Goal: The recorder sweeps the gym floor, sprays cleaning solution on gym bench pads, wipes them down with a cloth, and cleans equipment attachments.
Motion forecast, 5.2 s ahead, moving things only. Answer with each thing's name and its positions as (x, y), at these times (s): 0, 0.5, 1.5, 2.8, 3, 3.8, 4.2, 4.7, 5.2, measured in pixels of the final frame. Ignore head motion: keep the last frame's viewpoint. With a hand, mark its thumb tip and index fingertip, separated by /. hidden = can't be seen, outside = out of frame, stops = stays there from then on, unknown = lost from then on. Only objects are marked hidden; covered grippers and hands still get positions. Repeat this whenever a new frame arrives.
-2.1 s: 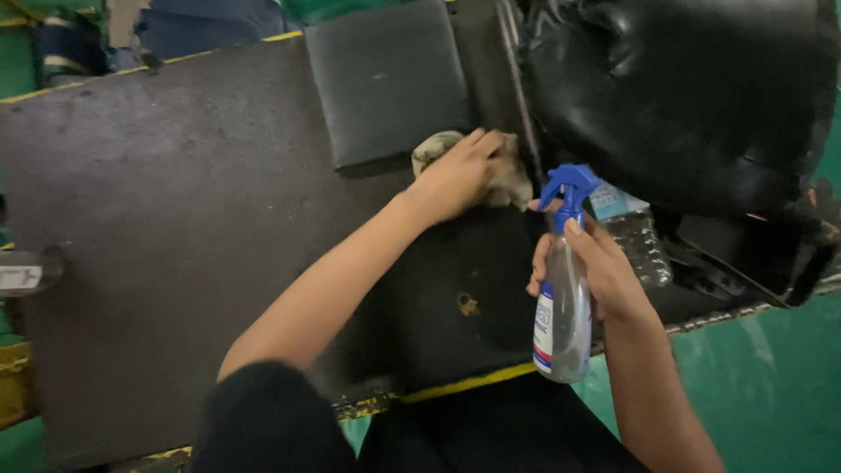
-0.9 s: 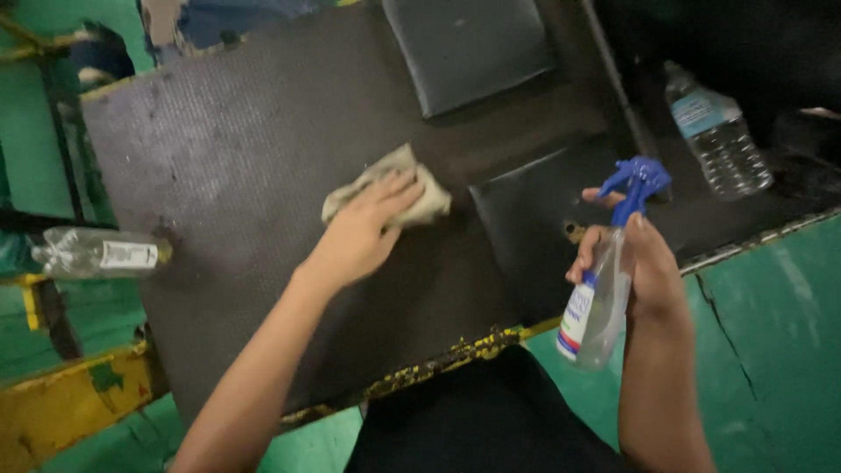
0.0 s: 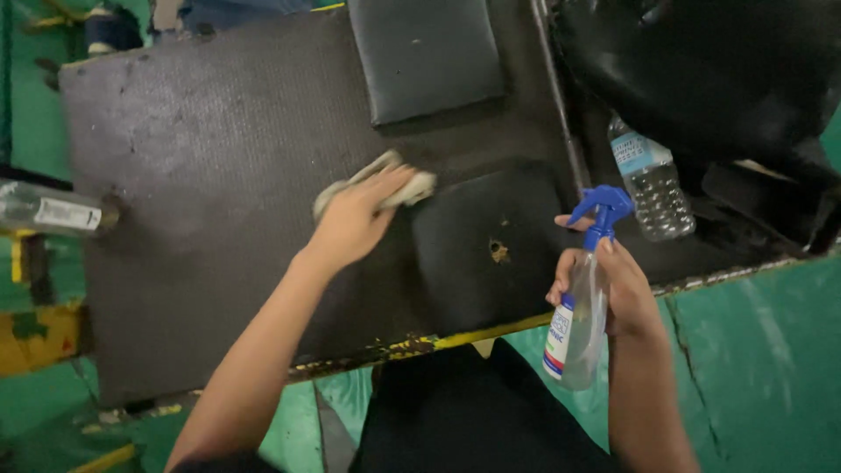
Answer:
beige cloth: (374, 188) (386, 264) (423, 143) (342, 258) (384, 318) (362, 324) (393, 144) (429, 146) (305, 55)
spray bottle with blue trigger: (581, 292) (602, 299) (576, 314) (523, 319) (565, 321) (628, 347) (590, 342) (461, 286) (435, 280)
left hand: (392, 210)/(413, 175) (400, 262)/(388, 226) (453, 183)/(470, 151) (386, 292)/(389, 248) (415, 350)/(418, 290) (398, 332)/(393, 292) (420, 163)/(438, 138) (432, 185)/(451, 173) (341, 87)/(324, 46)
right hand: (603, 237)/(563, 221) (615, 238)/(569, 227) (588, 257)/(548, 241) (553, 271)/(518, 247) (594, 273)/(550, 248) (641, 288)/(594, 277) (612, 288)/(571, 270) (477, 235)/(450, 217) (446, 228)/(425, 211)

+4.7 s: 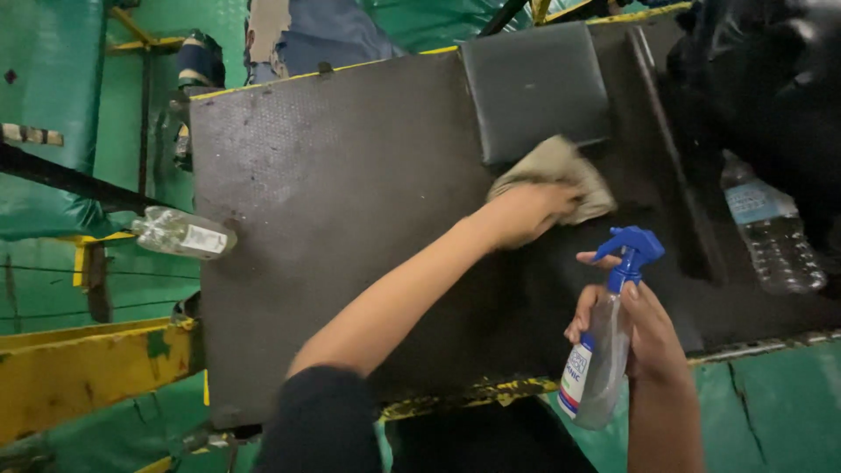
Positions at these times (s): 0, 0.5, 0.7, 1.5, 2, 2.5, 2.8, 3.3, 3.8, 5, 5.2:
beige cloth: (555, 181) (438, 84) (438, 75) (301, 178) (502, 383) (424, 246) (514, 376) (471, 373) (421, 294) (431, 380) (488, 439)
spray bottle with blue trigger: (602, 331) (575, 320) (575, 325) (502, 374) (617, 413) (652, 429) (705, 429) (708, 432) (513, 241) (537, 263) (537, 263)
clear water bottle with light blue label: (769, 226) (769, 226) (769, 226) (769, 226) (769, 226) (769, 226) (769, 226) (769, 226) (769, 226) (739, 306) (585, 364)
left hand: (554, 220)/(575, 210) (469, 116)/(458, 77) (471, 115)/(462, 76) (347, 201)/(313, 167) (487, 412)/(494, 391) (454, 299)/(452, 278) (483, 386)/(486, 379) (407, 366)/(411, 346) (455, 356)/(438, 301) (433, 385)/(413, 322) (516, 391)/(485, 330)
right hand: (631, 282)/(588, 258) (603, 273)/(563, 250) (602, 275)/(563, 252) (490, 321)/(467, 294) (638, 356)/(582, 314) (668, 372)/(616, 327) (708, 366)/(649, 325) (703, 372)/(663, 328) (486, 240)/(512, 201) (789, 391)/(758, 341) (669, 448)/(624, 367)

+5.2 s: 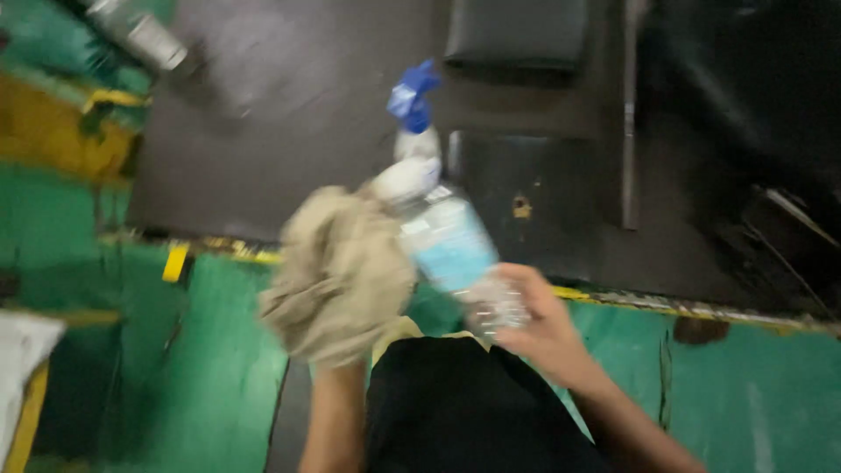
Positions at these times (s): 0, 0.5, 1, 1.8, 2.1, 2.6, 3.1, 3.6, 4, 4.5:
beige cloth: (339, 273) (382, 281) (326, 275) (323, 290) (403, 267) (396, 268) (304, 284) (220, 284) (197, 264) (225, 248)
clear water bottle with light blue label: (453, 252) (364, 303) (330, 334) (356, 333) (424, 304) (410, 308) (288, 290) (216, 289) (180, 275) (247, 240)
left hand: (364, 225)/(371, 196) (337, 315)/(348, 256) (305, 293)/(320, 255) (305, 298)/(311, 214) (375, 260)/(364, 228) (373, 262)/(357, 236) (298, 280)/(284, 232) (226, 306)/(262, 238) (206, 266)/(224, 227) (239, 239)/(252, 232)
right hand: (499, 331)/(491, 270) (397, 373)/(403, 288) (354, 397)/(349, 341) (383, 395)/(372, 334) (432, 361)/(436, 318) (404, 346)/(410, 274) (343, 257)/(345, 236) (246, 224)/(246, 205) (206, 209)/(207, 189) (277, 167)/(274, 153)

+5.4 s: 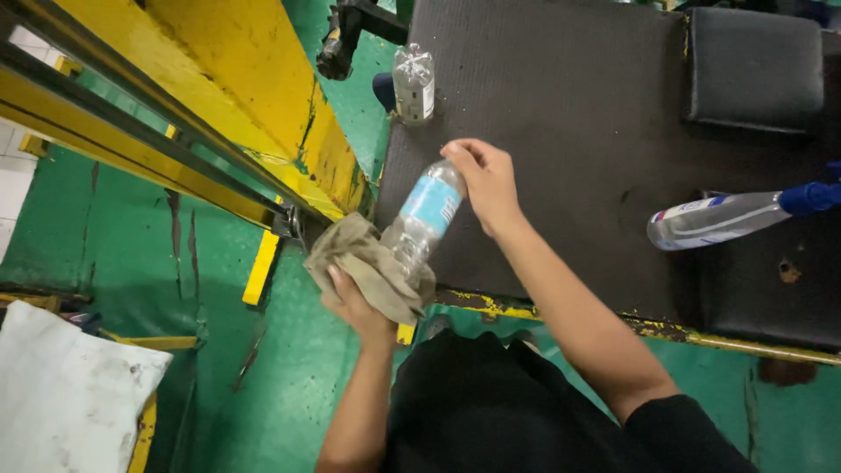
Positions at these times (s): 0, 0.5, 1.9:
beige cloth: (368, 267) (342, 260) (271, 321)
clear water bottle with light blue label: (423, 221) (386, 182) (382, 184)
left hand: (333, 274)/(329, 251) (388, 257)/(331, 251) (285, 313)/(258, 301)
right hand: (454, 147)/(443, 154) (399, 119)/(420, 132) (385, 153)/(412, 130)

